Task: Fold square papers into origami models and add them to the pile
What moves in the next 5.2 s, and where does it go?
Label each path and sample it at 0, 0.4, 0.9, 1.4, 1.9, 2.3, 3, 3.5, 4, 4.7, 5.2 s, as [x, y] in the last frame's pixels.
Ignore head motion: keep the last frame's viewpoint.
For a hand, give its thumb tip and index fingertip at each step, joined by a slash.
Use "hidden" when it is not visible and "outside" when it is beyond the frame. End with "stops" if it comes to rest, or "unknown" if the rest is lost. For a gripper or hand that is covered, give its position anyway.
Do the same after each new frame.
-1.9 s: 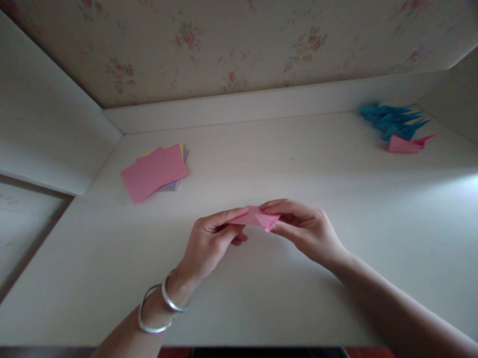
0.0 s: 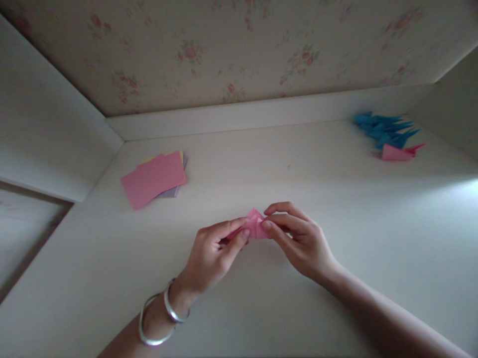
folded pink origami paper: [254, 226] [254, 228] [255, 230] [256, 231] [257, 233] [254, 235] [251, 239] [252, 239] [251, 242] [239, 229] [245, 231]
left hand: [248, 234]/[253, 221] [248, 232]/[253, 216] [250, 233]/[254, 220] [250, 233]/[254, 221] [249, 234]/[254, 222] [257, 240]/[253, 221] [258, 245]/[262, 239] [260, 243]/[265, 226] [263, 255]/[260, 230] [254, 237]/[251, 237] [246, 224]/[252, 234]
right hand: [265, 225]/[260, 229] [265, 223]/[261, 229] [266, 222]/[262, 230] [265, 223]/[259, 226] [265, 224]/[261, 220] [262, 225]/[258, 222] [259, 229]/[253, 227] [259, 230]/[251, 234] [257, 231]/[249, 234] [254, 234]/[250, 240] [253, 232]/[250, 240]

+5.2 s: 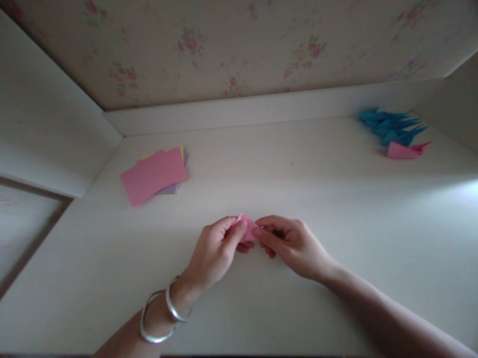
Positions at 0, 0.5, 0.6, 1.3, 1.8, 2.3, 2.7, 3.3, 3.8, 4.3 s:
folded pink origami paper: [246, 229] [248, 229] [248, 229] [246, 237] [250, 239] [251, 239] [252, 243] [258, 242] [257, 233] [255, 229]
left hand: [248, 222]/[254, 232] [248, 221]/[254, 232] [248, 222]/[253, 233] [243, 221]/[246, 232] [246, 224]/[247, 232] [245, 222]/[245, 232] [247, 224]/[249, 238] [249, 225]/[248, 242] [246, 222]/[247, 236] [243, 219]/[244, 234]
right hand: [255, 230]/[251, 238] [254, 231]/[253, 241] [254, 231]/[252, 241] [252, 237]/[254, 250] [250, 243]/[266, 268] [249, 248]/[261, 266] [252, 246]/[268, 269] [252, 238]/[275, 279] [249, 249]/[268, 280] [249, 257]/[270, 289]

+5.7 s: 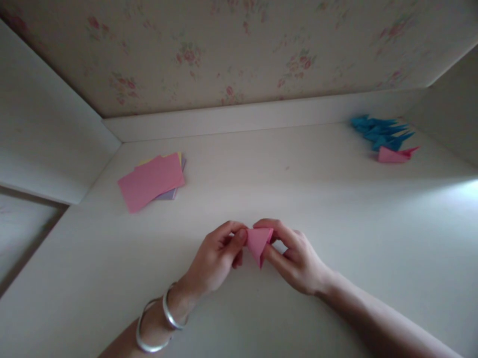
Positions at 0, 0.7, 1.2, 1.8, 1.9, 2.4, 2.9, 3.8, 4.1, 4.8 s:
folded pink origami paper: [258, 243] [263, 246] [263, 246] [262, 254] [261, 253] [249, 239] [254, 246] [252, 239] [250, 247] [263, 229]
left hand: [248, 232]/[251, 241] [252, 237]/[261, 232] [251, 235]/[261, 237] [254, 239]/[263, 241] [254, 239]/[262, 241] [244, 227]/[248, 232] [249, 230]/[253, 229] [243, 229]/[247, 226] [246, 232]/[249, 237] [253, 245]/[251, 222]
right hand: [262, 242]/[255, 238] [269, 236]/[261, 232] [267, 241]/[259, 236] [269, 237]/[262, 241] [268, 238]/[262, 242] [260, 232]/[258, 240] [256, 231]/[264, 251] [245, 246]/[249, 254] [248, 242]/[254, 259] [264, 214]/[261, 231]

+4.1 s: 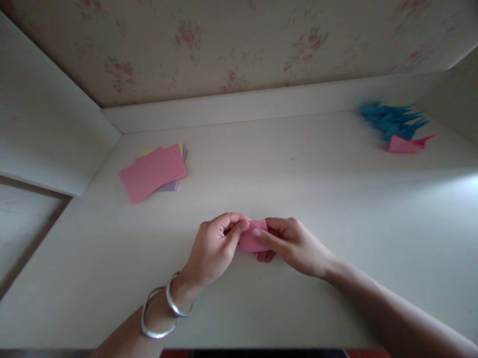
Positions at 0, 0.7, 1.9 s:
folded pink origami paper: [253, 237] [266, 219] [259, 219]
left hand: [249, 222]/[252, 227] [256, 235]/[255, 212] [250, 231]/[255, 221]
right hand: [251, 232]/[257, 249] [268, 204]/[264, 221] [272, 220]/[259, 209]

